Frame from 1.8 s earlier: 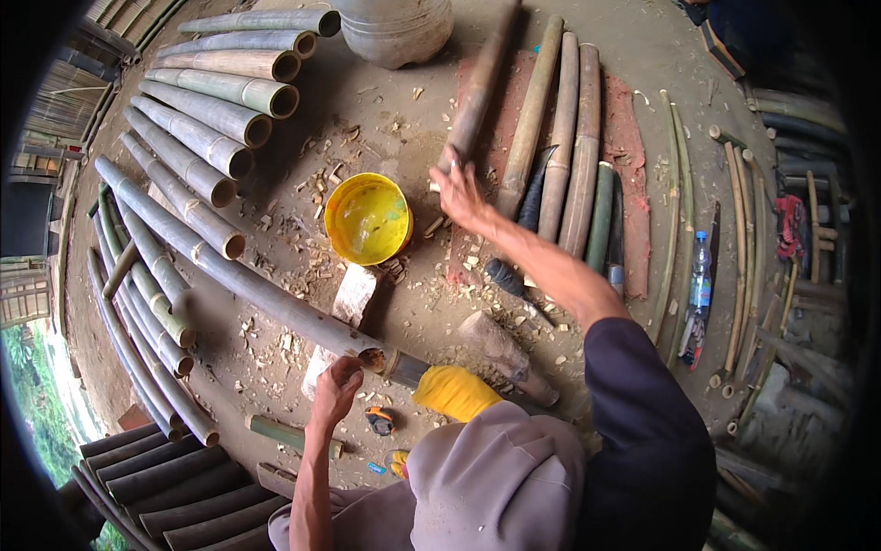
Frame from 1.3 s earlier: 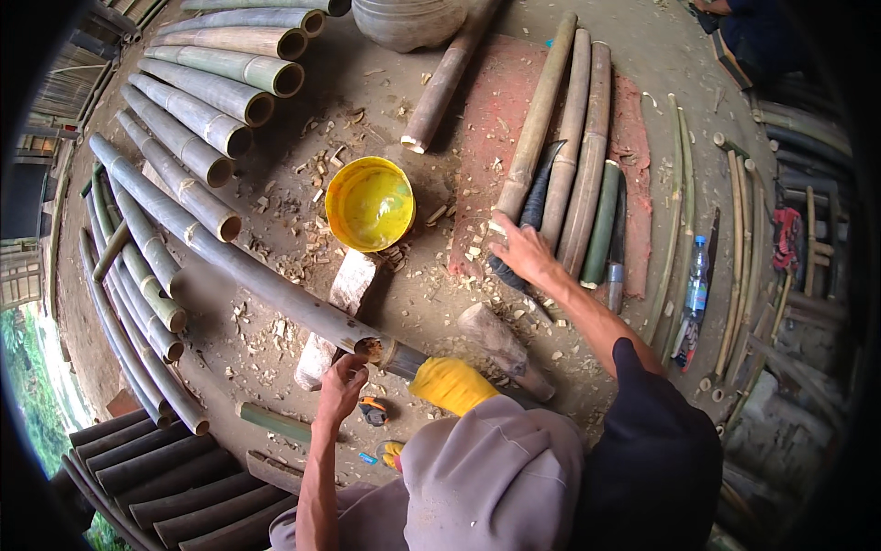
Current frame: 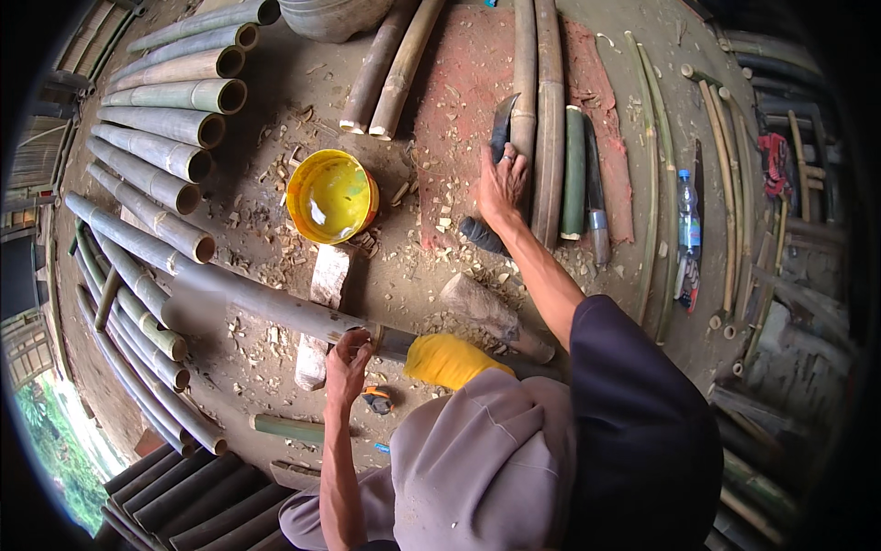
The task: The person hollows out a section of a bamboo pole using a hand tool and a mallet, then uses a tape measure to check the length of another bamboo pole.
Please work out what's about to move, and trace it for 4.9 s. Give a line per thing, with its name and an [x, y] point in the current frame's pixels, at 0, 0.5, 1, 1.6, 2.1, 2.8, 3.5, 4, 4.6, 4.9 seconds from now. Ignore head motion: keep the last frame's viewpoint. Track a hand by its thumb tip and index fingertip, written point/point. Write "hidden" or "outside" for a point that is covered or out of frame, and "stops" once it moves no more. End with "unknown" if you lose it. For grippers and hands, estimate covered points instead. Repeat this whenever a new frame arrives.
short pale bamboo tube: [524, 90] [524, 90] [524, 90] [520, 104] [464, 50] [425, 49] stops
short thick brown bamboo tube: [551, 117] [551, 117] [551, 117] [547, 103] [492, 50] [455, 62] stops
curved knife with black wrapped handle: [501, 138] [581, 154] [615, 205] [618, 214] stops
short green bamboo tube: [573, 172] [573, 172] [573, 172] [573, 172] [573, 172] [572, 164] [506, 148] stops
long gray notched bamboo pole: [255, 298] [255, 298] [255, 298] [255, 298] [255, 298] [255, 298] [255, 298] [255, 298] [254, 304] [251, 319]
left hand: [367, 345]/[366, 336] [366, 349]/[365, 339] [365, 342]/[366, 333] [372, 342]/[372, 334] [372, 341]/[371, 335] [363, 363]/[362, 353] [304, 384]/[300, 371] [335, 455]/[326, 438] stops
right hand: [485, 174]/[484, 141] [566, 195]/[594, 160] [608, 237]/[619, 209] [505, 244]/[507, 186] [449, 156]/[455, 104] [560, 221]/[578, 188] [540, 358]/[536, 342] [529, 345]/[527, 324] [515, 352]/[533, 327] [517, 365]/[536, 336]

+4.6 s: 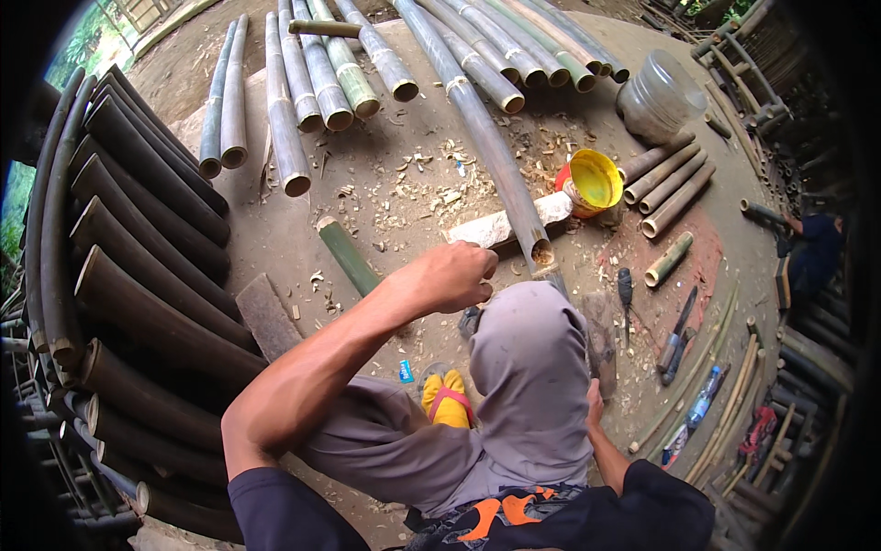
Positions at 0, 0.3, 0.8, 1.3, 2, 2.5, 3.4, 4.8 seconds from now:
long gray notched bamboo pole: [498, 163] [502, 163] [515, 174] [459, 143] [446, 133] [447, 132] stops
left hand: [485, 289]/[484, 275] [490, 287]/[488, 275] [467, 291]/[459, 282] [525, 256]/[513, 259] [504, 241]/[503, 249] [505, 238]/[505, 246] [520, 228]/[519, 237] [525, 230]/[516, 239]
right hand: [565, 394]/[591, 385] [570, 398]/[601, 385] [575, 380]/[598, 348] [517, 234]/[527, 203] [497, 108]/[521, 102] [506, 96]/[493, 109] [480, 121]/[504, 98] [475, 123]/[500, 96]

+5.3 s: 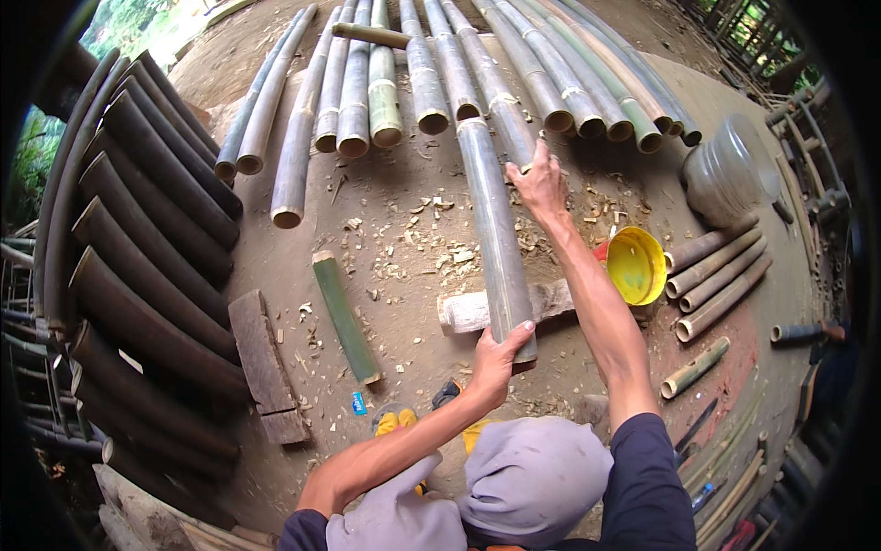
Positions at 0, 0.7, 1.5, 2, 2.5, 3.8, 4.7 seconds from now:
long gray notched bamboo pole: [482, 168] [499, 167] [495, 174] [490, 178] [487, 175] [523, 279] [520, 271]
orange and black tape measure: [446, 395] [446, 395] [446, 395] [446, 395] [446, 395] [441, 378] [518, 422]
left hand: [529, 323]/[518, 320] [354, 225]/[315, 208] [309, 180]/[312, 194] [304, 180]/[307, 193] [300, 182]/[303, 196] [441, 394]/[447, 354] [512, 433]/[519, 409]
right hand: [510, 166]/[546, 140] [505, 314]/[523, 283] [496, 320]/[523, 283] [493, 318]/[520, 283] [490, 319]/[520, 280] [543, 511]/[559, 480] [538, 496]/[573, 466]

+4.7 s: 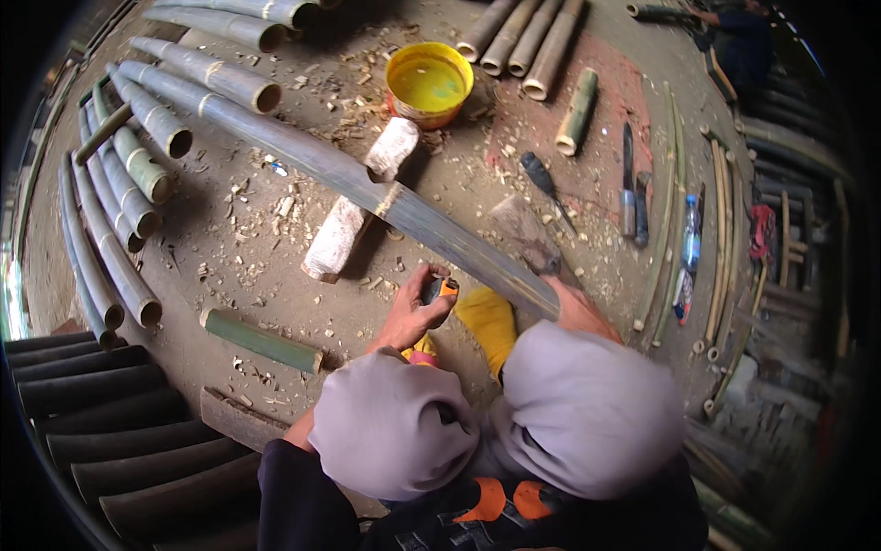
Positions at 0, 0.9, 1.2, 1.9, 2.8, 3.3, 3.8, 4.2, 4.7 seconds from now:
curved knife with black wrapped handle: [641, 209] [641, 209] [641, 209] [651, 215] [490, 247] [490, 244] [490, 247] [487, 247] [558, 201]
long gray notched bamboo pole: [337, 172] [391, 196] stops
orange and black tape measure: [439, 291] [419, 259] [433, 248] [375, 188] stops
left hand: [450, 302]/[441, 276] [423, 278]/[410, 263] [431, 259]/[422, 235] [377, 210]/[371, 182] [386, 207]/[371, 184] [391, 208]/[375, 181] stops
right hand: [537, 326]/[541, 277] [578, 339]/[583, 341] [590, 327]/[593, 328] [642, 204]/[654, 197] [493, 255]/[497, 239] [492, 252]/[495, 236] [493, 257]/[496, 241] [490, 258]/[495, 244] [550, 212]/[552, 207]

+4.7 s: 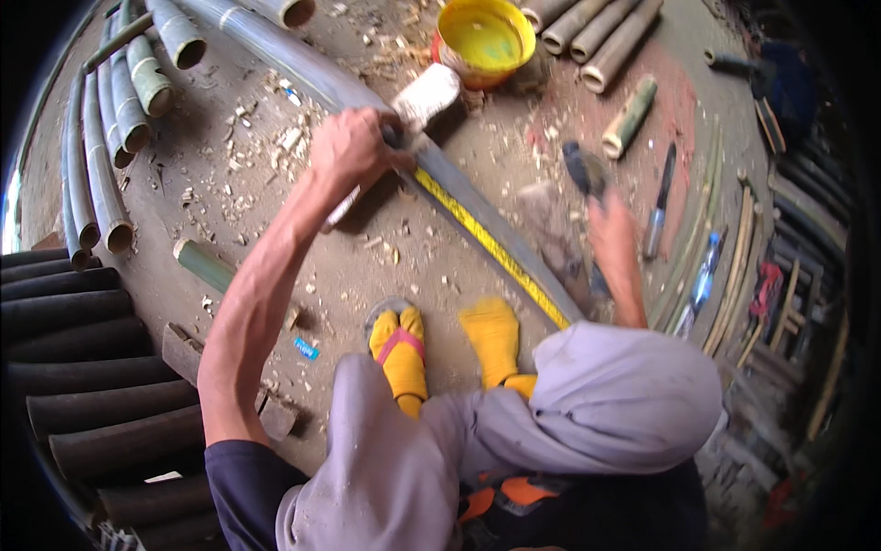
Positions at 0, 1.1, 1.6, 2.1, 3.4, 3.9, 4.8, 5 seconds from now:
curved knife with black wrapped handle: [595, 200] [410, 137] [399, 127] [404, 120] [462, 127] [462, 127] [474, 125] [481, 172]
long gray notched bamboo pole: [418, 149] [347, 85] [340, 81] [340, 81] [361, 100] [414, 163] [395, 132] [395, 132]
orange and black tape measure: [392, 136] [306, 67] [308, 66] [306, 66] [289, 71] [311, 87] [314, 86] [317, 84]
left hand: [414, 162]/[402, 132] [321, 90]/[313, 53] [320, 90]/[313, 54] [319, 91]/[313, 57] [311, 92]/[308, 53] [332, 108]/[327, 71] stops
right hand: [584, 209]/[586, 205] [410, 138]/[418, 126] [394, 123]/[401, 111] [400, 111]/[409, 105] [495, 216]/[499, 234] [588, 328]/[591, 340] [478, 148]/[477, 121] [486, 190]/[489, 175]

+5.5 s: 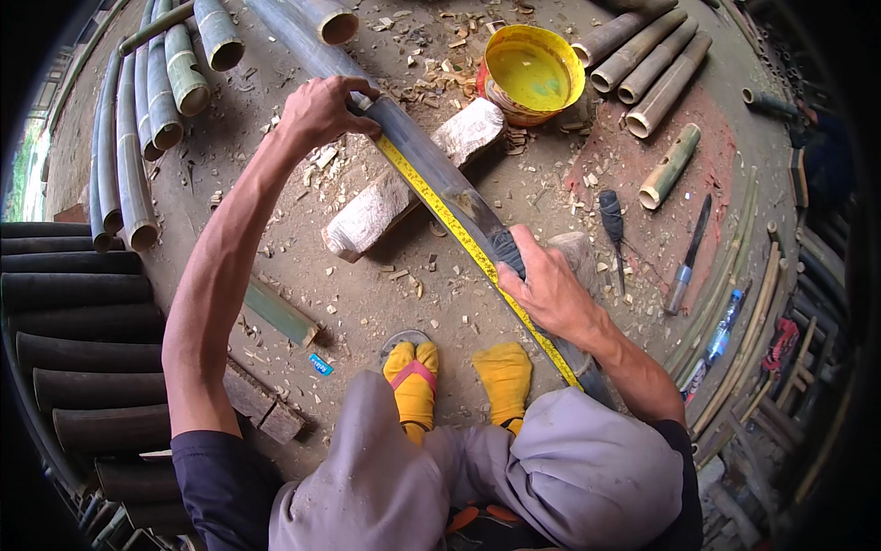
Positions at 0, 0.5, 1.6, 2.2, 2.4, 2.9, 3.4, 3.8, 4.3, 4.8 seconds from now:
curved knife with black wrapped handle: [504, 248] [512, 236] [511, 171] stops
long gray notched bamboo pole: [432, 168] [432, 168] [415, 164] [422, 152] [419, 158] [411, 166] [410, 158] [398, 168] [424, 169] [422, 174]
orange and black tape measure: [357, 105] [358, 105] [315, 255] [203, 321] [258, 286] [310, 268] [334, 268] [334, 255] [386, 230] [380, 176]
left hand: [374, 131]/[371, 94] [371, 129]/[370, 94] [331, 274]/[327, 265] [212, 306]/[222, 307] [256, 255]/[273, 259] [301, 227]/[325, 233] [318, 230]/[340, 235] [315, 218]/[337, 214] [367, 191]/[392, 191] [363, 140]/[384, 138]
right hand: [503, 266]/[515, 247] [523, 247]/[533, 232] [491, 251]/[503, 214] [583, 378]/[593, 325] [595, 422]/[605, 390] [571, 384]/[587, 349] [482, 293]/[508, 231] [531, 369]/[554, 320] [557, 379]/[581, 344] [559, 337]/[575, 296]

